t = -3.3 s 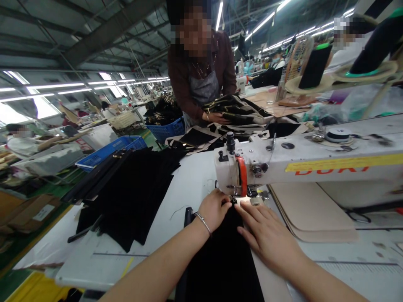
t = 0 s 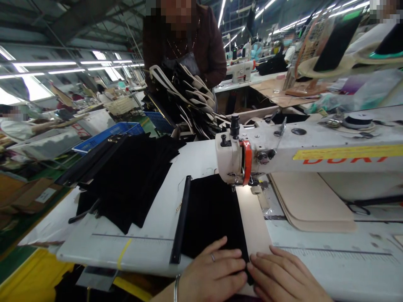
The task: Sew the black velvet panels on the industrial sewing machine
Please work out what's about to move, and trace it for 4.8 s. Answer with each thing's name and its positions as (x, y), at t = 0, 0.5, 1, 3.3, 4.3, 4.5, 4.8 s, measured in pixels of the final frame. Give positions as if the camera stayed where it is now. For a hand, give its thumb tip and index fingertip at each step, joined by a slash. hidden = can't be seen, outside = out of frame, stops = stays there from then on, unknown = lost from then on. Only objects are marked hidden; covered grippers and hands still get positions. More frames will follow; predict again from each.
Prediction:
beige panel with black stripe: (253, 220) (250, 204) (246, 196) hidden hidden hidden hidden
black velvet zipper panel: (213, 216) (211, 195) (209, 179) hidden hidden hidden hidden
beige panel with black stripe: (310, 200) (310, 200) (310, 200) (311, 197) (258, 262) (247, 256) (245, 250)
left hand: (240, 288)/(247, 283) (234, 247)/(242, 245) (230, 218)/(238, 216) (213, 187)/(217, 178) (245, 241)/(248, 217) (243, 230)/(243, 206) (239, 222)/(240, 202)
right hand: (261, 290)/(252, 272) (256, 255)/(244, 240) (251, 227)/(239, 213) (289, 213)/(295, 192) unknown

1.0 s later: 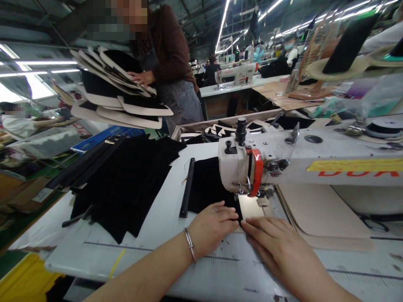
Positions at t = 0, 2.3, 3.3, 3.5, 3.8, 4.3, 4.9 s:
beige panel with black stripe: (320, 211) (323, 210) (266, 286) (252, 277) (250, 270) (247, 263) (243, 261)
black velvet zipper panel: (129, 185) (129, 185) (129, 185) (129, 185) (129, 185) (129, 185) (153, 178)
left hand: (232, 228)/(241, 227) (215, 194)/(218, 184) (249, 257)/(252, 229) (246, 244)/(246, 216) (243, 234)/(244, 211) (214, 211)/(220, 199) (167, 196)/(173, 189)
right hand: (255, 240)/(243, 224) (297, 225)/(303, 202) unknown

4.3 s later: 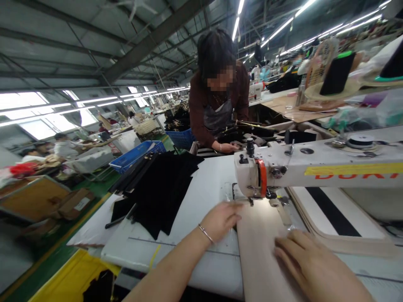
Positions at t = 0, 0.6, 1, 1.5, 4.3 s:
beige panel with black stripe: (264, 256) (261, 255) (272, 265) (288, 274) (271, 226)
black velvet zipper panel: (162, 191) (183, 184) (219, 253) (242, 268) (233, 213)
left hand: (233, 215)/(237, 204) (193, 200)/(197, 195) (225, 204)/(223, 199) (247, 212)/(248, 210) (261, 279)/(269, 271)
right hand: (280, 257)/(271, 241) (261, 236)/(253, 215) (263, 231)/(254, 214) (261, 233)/(254, 214) (281, 277)/(269, 263)

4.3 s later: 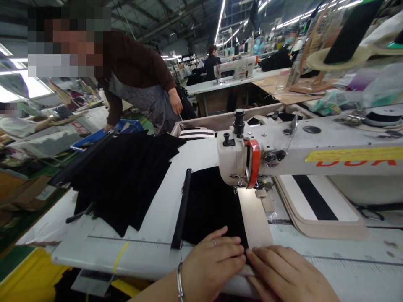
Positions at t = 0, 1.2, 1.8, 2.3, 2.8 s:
beige panel with black stripe: (254, 216) (246, 192) (247, 193) hidden hidden
black velvet zipper panel: (213, 206) (206, 164) (206, 166) hidden hidden
left hand: (240, 275)/(249, 265) (231, 196)/(236, 195) (230, 196)/(235, 196) unknown
right hand: (262, 274)/(249, 258) (241, 215)/(238, 197) (243, 215)/(236, 198) unknown

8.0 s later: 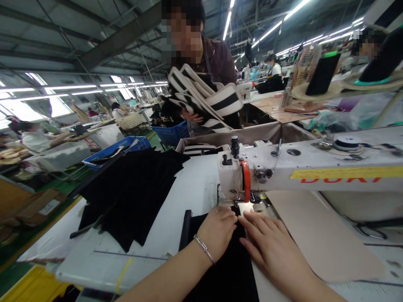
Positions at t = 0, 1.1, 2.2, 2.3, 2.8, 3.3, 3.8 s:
beige panel with black stripe: (269, 273) (264, 265) (257, 236) (256, 233) (254, 222) (252, 214) (247, 206)
black velvet zipper panel: (220, 268) (216, 263) (215, 222) (215, 219) (213, 202) (212, 195) (208, 180)
left hand: (235, 222)/(240, 218) outside (242, 289)/(253, 280) (241, 280)/(251, 273) (238, 248)/(245, 247) (237, 237)/(245, 234) (233, 214)/(239, 214)
right hand: (245, 239)/(239, 218) outside unknown

